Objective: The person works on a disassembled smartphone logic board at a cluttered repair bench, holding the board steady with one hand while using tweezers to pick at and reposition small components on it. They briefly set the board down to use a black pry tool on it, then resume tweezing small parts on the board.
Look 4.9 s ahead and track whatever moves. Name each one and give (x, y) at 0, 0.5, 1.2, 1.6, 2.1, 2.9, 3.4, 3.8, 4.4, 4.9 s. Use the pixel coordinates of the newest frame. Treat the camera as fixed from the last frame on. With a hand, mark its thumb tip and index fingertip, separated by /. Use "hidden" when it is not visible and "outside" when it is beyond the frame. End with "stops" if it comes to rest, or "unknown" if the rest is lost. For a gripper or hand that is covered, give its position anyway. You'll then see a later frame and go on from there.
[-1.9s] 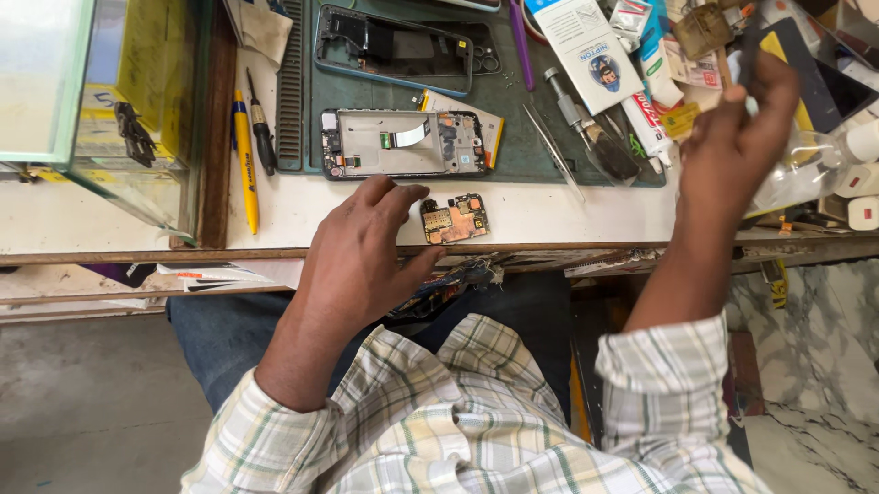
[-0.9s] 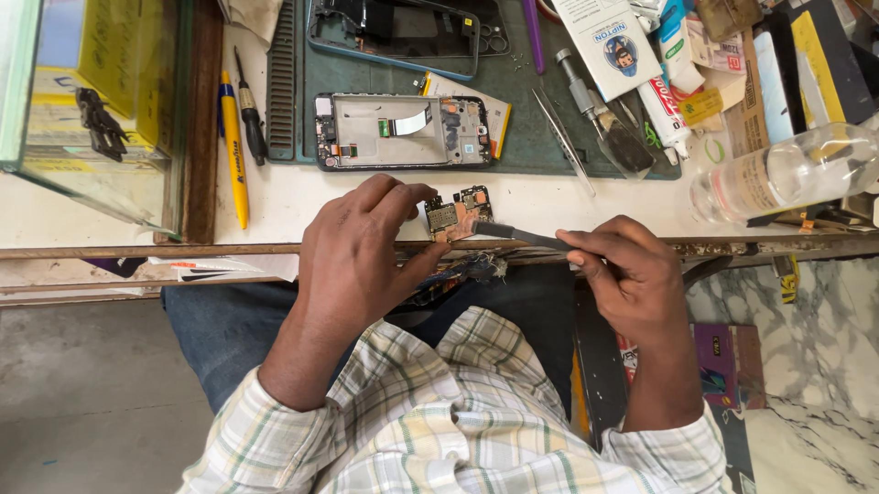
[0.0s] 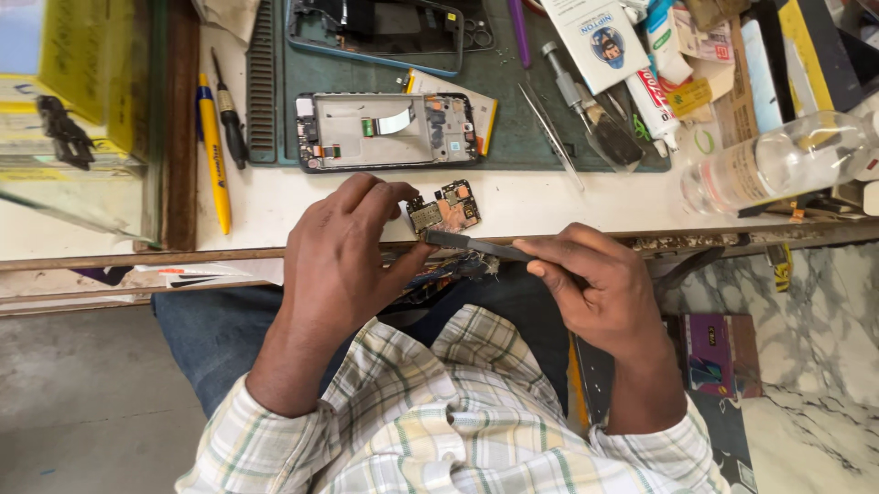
black brush-like tool: (488, 247) (516, 230) (507, 238) (521, 238) (512, 246) (504, 229) (483, 236) (542, 209) (546, 239) (553, 229)
right hand: (540, 264)/(531, 238) (548, 250)/(538, 225) (551, 257)/(540, 233) (560, 257)/(550, 233) (559, 262)/(551, 236) (541, 244)/(544, 218) (524, 250)/(526, 224) (569, 227)/(574, 208) (583, 249)/(583, 228) (586, 243)/(588, 222)

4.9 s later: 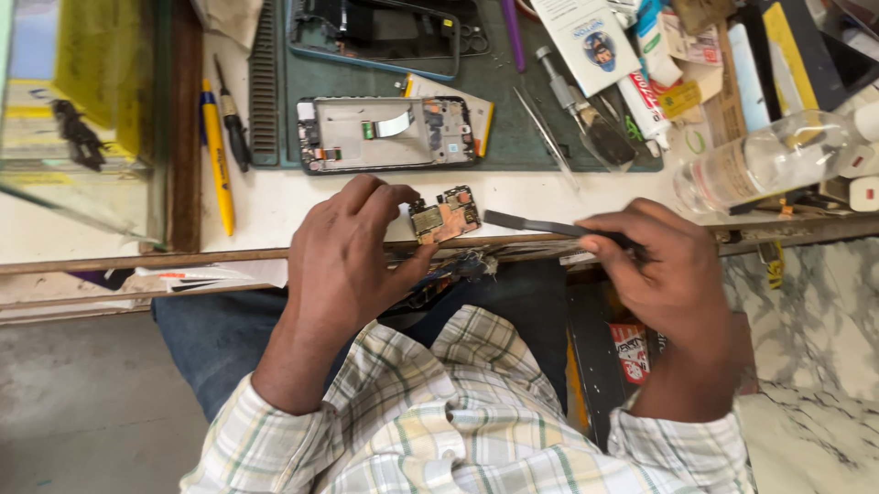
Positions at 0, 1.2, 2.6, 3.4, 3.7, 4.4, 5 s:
black brush-like tool: (549, 228) (646, 48) stops
metal tweezers: (545, 137) (545, 137) (548, 149) (520, 164) (522, 160) (556, 146) (566, 156)
right hand: (582, 241)/(584, 221) (568, 150)/(576, 135) (528, 166)/(530, 149) (496, 184)/(502, 168) (497, 177)/(505, 163) (542, 153)/(543, 143) (565, 148)/(552, 158)

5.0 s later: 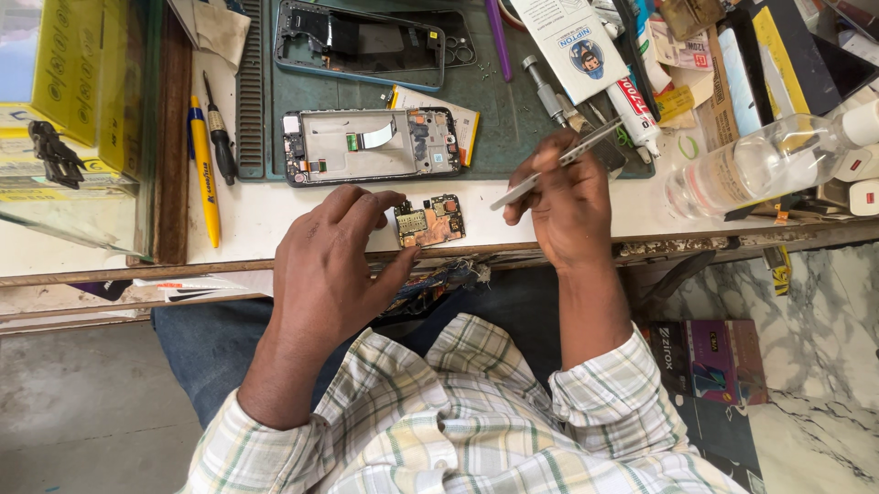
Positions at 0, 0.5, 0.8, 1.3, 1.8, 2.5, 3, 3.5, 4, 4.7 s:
metal tweezers: (556, 163) (546, 147) (527, 148) (545, 176) (550, 220) (523, 241) (522, 246) (525, 251) (532, 240) (533, 237)
left hand: (412, 249)/(398, 202) (411, 250)/(397, 204) (413, 252)/(397, 205) (414, 254)/(400, 207) (414, 250)/(401, 205) (403, 246)/(399, 225) (400, 251)/(399, 240) (397, 244)/(397, 240) (402, 241)/(394, 229) (398, 234)/(392, 181)
right hand: (554, 156)/(543, 166) (532, 155)/(553, 113) (521, 156)/(529, 127) (519, 179)/(503, 165) (502, 195)/(480, 169) (455, 223)/(459, 200) (458, 229)/(461, 204) (458, 238)/(467, 210) (462, 223)/(467, 201) (461, 227)/(460, 193)

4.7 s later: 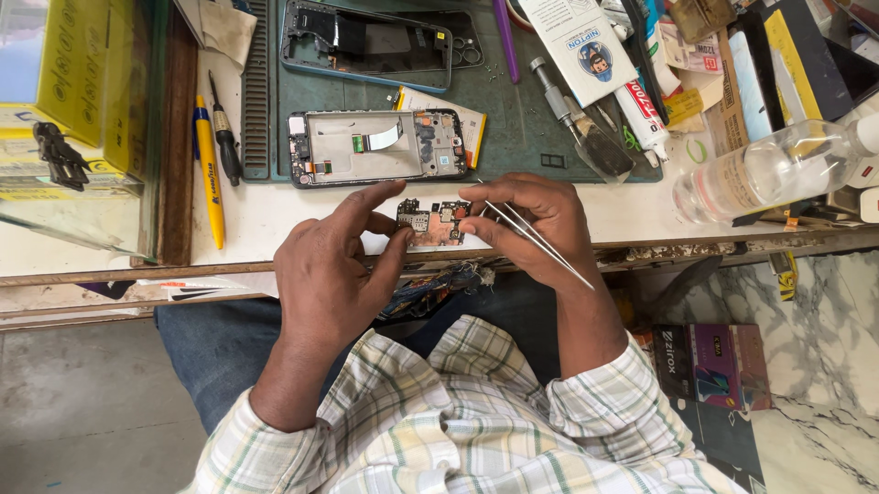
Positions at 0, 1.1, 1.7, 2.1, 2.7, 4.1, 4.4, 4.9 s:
smartphone logic board: (433, 224) (431, 229) (424, 245) (424, 242) stops
metal tweezers: (538, 240) (518, 260) (516, 269) (540, 254) (523, 244) (509, 246) stops
left hand: (402, 236)/(397, 183) (431, 272)/(409, 189) (428, 279)/(416, 210) stops
right hand: (465, 229)/(465, 195) (452, 267)/(456, 197) (448, 281)/(441, 212) (479, 237)/(462, 192) (473, 237)/(471, 214) (464, 241)/(457, 223) stops

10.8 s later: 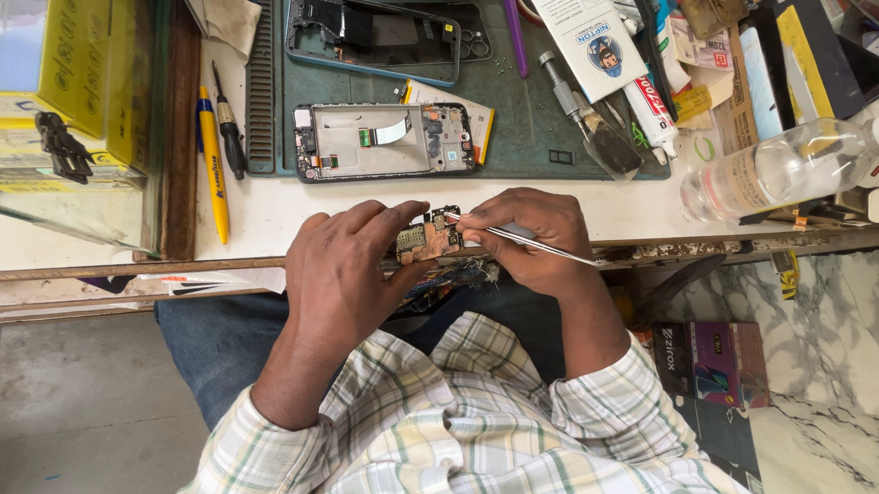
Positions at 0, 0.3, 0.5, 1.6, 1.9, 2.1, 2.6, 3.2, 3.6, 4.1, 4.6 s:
metal tweezers: (523, 240) (535, 236) (524, 239) (528, 237) (535, 234) (540, 236) (533, 233) (539, 234) (539, 235) (541, 226) (547, 202)
right hand: (469, 235)/(469, 221) (478, 230)/(480, 217) (473, 234)/(473, 218) (474, 230)/(475, 217) (478, 227)/(481, 217) (480, 228)/(484, 217) (474, 224)/(480, 216) (477, 230)/(482, 220) (483, 231)/(483, 220) (486, 222)/(486, 205) (490, 214)/(485, 198)

